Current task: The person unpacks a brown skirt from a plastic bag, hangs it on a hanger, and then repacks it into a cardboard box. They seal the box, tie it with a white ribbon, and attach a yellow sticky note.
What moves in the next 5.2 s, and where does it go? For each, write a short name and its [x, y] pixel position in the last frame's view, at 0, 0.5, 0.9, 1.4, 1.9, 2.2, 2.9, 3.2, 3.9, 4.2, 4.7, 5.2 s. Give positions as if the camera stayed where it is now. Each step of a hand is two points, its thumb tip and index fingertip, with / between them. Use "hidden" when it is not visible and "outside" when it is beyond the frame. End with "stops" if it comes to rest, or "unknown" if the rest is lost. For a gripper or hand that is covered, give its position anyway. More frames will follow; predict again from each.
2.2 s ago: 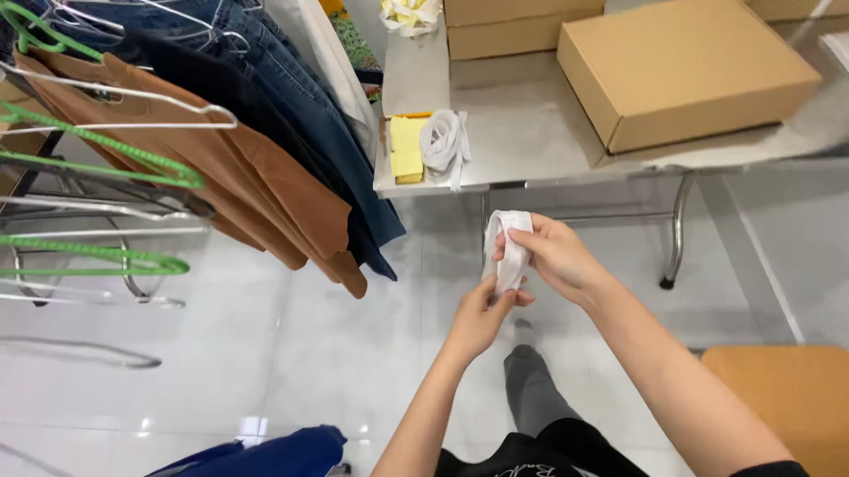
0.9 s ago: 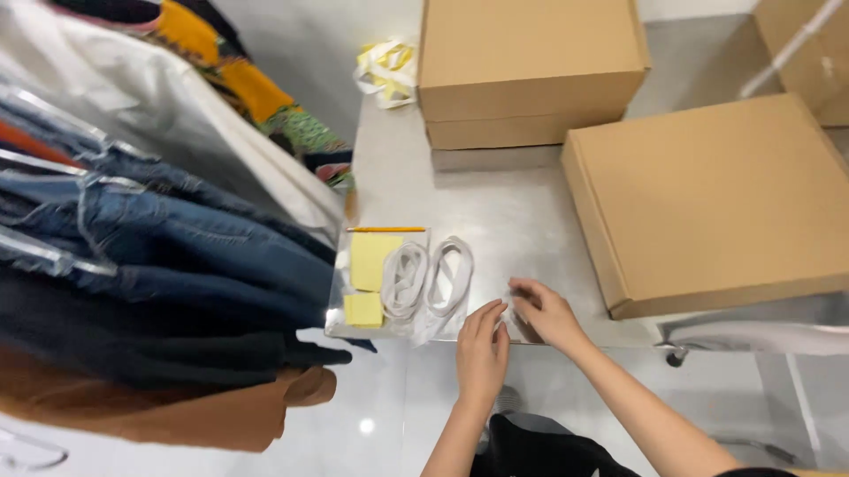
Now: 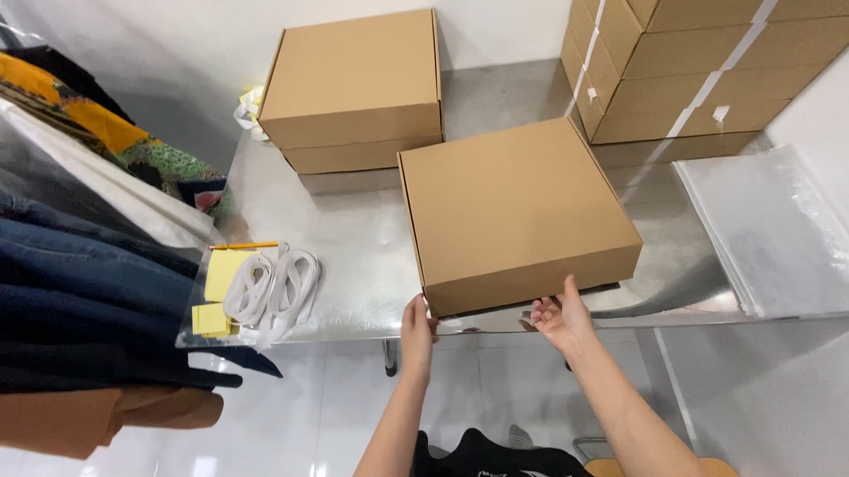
cardboard box with hinged lid: [515, 219] [550, 241] [575, 256] [567, 186] [557, 165] [556, 169] [546, 174] stops
clear plastic zip bag: hidden hidden [545, 207] [545, 207] [545, 207] [545, 207] [542, 202] [553, 176] [572, 190] [564, 269] [558, 295] [559, 290]
brown garment: hidden hidden hidden [543, 175] [543, 175] [543, 175] [543, 175] [551, 171] [540, 193] stops
left hand: [419, 300]/[422, 301] [439, 312]/[443, 293] [451, 293]/[446, 273] [440, 262]/[438, 241] [446, 235]/[435, 203] [480, 228]/[483, 196] [466, 218]/[481, 177] [476, 168]/[455, 135] [480, 135]/[484, 136] [476, 233]/[478, 219] [453, 359]/[450, 369] [459, 369]/[459, 388]
right hand: [573, 276]/[554, 293] [599, 294]/[597, 302] [673, 214]/[659, 225] [673, 15]/[665, 20] [605, 84]/[643, 50] [606, 142]/[645, 113] [619, 242]/[617, 220] [636, 201]/[647, 189] [712, 175]/[712, 171] [698, 304]/[695, 282] [662, 400]/[664, 403] [459, 371]/[453, 384]

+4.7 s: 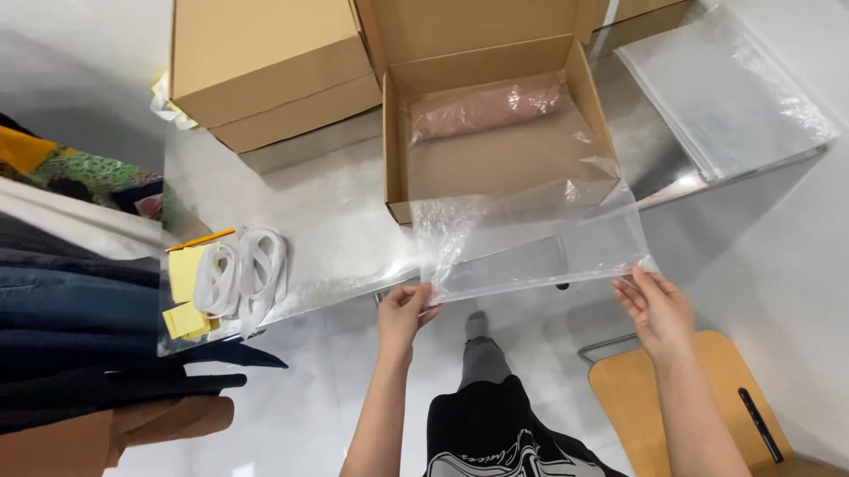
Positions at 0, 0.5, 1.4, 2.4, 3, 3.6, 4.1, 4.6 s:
clear plastic zip bag: [517, 199] [519, 195] [503, 203] [508, 215] [505, 207] [521, 199] [523, 195] [480, 157]
left hand: [427, 286]/[426, 296] [438, 296]/[442, 314] [403, 293]/[415, 305] [520, 297]/[517, 288] [425, 278]/[438, 276] [409, 247]/[425, 201] [410, 224]/[415, 161] [373, 138]/[391, 123]
right hand: [633, 269]/[636, 273] [438, 297]/[437, 313] [627, 287]/[615, 302] [641, 283]/[632, 304] [635, 288]/[627, 310] [512, 293]/[522, 249] [492, 203]/[503, 202] [480, 136]/[487, 92]

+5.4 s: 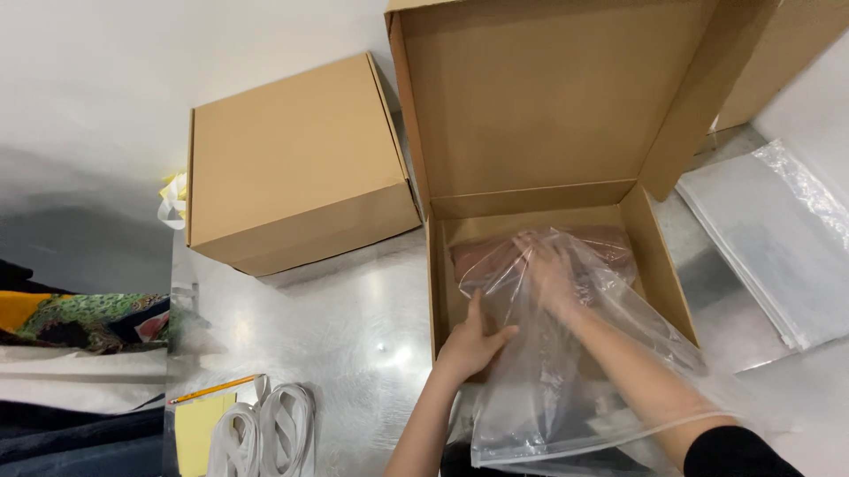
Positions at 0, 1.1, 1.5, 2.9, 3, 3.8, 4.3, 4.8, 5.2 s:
clear plastic zip bag: [570, 344] [646, 260] [656, 269] [498, 243] [485, 245] [493, 270] [506, 286] stops
brown garment: [541, 256] [533, 247] [533, 247] [659, 223] [684, 219] [846, 296] outside outside outside
left hand: [516, 326]/[476, 294] [499, 253]/[495, 242] [505, 242]/[499, 239] [353, 273]/[360, 277] [351, 276]/[358, 280] [360, 286]/[365, 292] [618, 451]/[612, 438] outside outside
right hand: [514, 262]/[513, 240] [519, 239]/[519, 231] [531, 229]/[530, 229] [692, 217]/[703, 211] [729, 214]/[734, 210] outside outside/[796, 394] outside outside

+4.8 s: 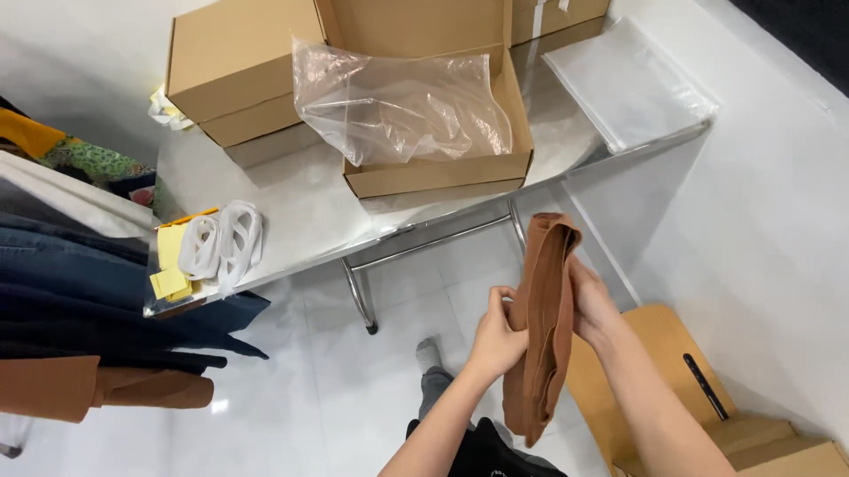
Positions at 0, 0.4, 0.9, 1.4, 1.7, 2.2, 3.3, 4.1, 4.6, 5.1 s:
brown garment: [541, 325] [496, 324] [485, 323] [473, 339] [477, 344] [473, 356] [454, 351] [305, 398] outside outside
left hand: [542, 326]/[516, 300] [514, 314]/[488, 303] [476, 294]/[476, 301] [467, 321]/[433, 295] [469, 322]/[455, 302] [481, 334]/[451, 300] [457, 345]/[425, 330] [286, 392]/[289, 390] outside outside
right hand: [569, 258]/[548, 266] [540, 301]/[530, 298] [504, 308]/[491, 305] [479, 327]/[479, 310] [487, 336]/[479, 327] [493, 331]/[481, 318] [452, 344]/[454, 314] [294, 382]/[295, 353] [156, 363]/[145, 360] [49, 373]/[44, 363]

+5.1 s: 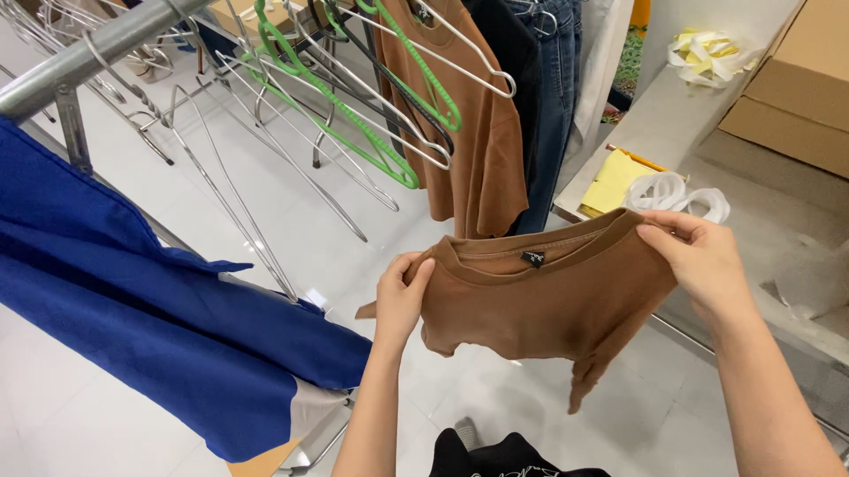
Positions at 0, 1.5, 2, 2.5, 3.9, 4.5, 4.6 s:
brown garment: [531, 298] [438, 273] [466, 291] [542, 324] outside outside outside
white wire hanger: [451, 50] outside [431, 6] [593, 175] outside [821, 438] [827, 430]
left hand: [429, 262]/[435, 260] [447, 227]/[450, 222] [456, 231]/[458, 227] [579, 271]/[580, 269] outside [742, 442]/[737, 427] [739, 443]/[729, 427]
right hand: [643, 230]/[637, 218] [459, 37]/[454, 37] [485, 49]/[476, 49] [693, 271]/[665, 265] outside outside outside

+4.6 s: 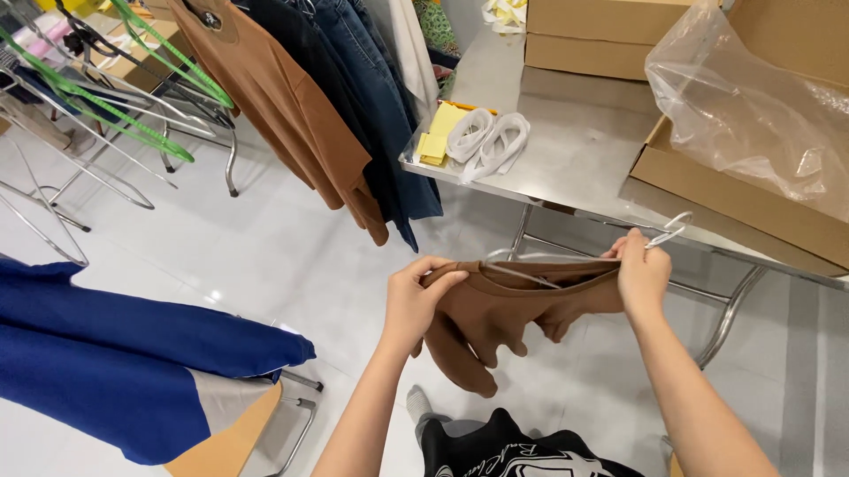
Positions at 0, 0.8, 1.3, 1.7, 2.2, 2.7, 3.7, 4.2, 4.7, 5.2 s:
brown garment: [511, 315] [559, 317] [576, 310] [519, 295] [488, 294] [471, 283] [215, 70] [252, 95] [304, 180] [304, 180]
white wire hanger: [584, 262] [616, 255] [552, 247] [499, 237] [484, 237] [413, 224] outside outside hidden hidden
left hand: [466, 275]/[460, 266] [457, 272]/[457, 266] [482, 255]/[478, 257] [434, 246]/[428, 251] [416, 240]/[405, 244] [353, 216]/[345, 208] [264, 121]/[271, 114] [316, 148]/[315, 132] [445, 170]/[459, 174] [612, 186]/[619, 195]
right hand: [631, 234]/[610, 262] [652, 215]/[651, 256] [544, 218]/[572, 237] [612, 261]/[619, 237] [615, 269]/[612, 233] [536, 254]/[512, 250] [184, 7]/[172, 4] [284, 95]/[275, 71] [478, 178]/[465, 170] [792, 212]/[794, 197]

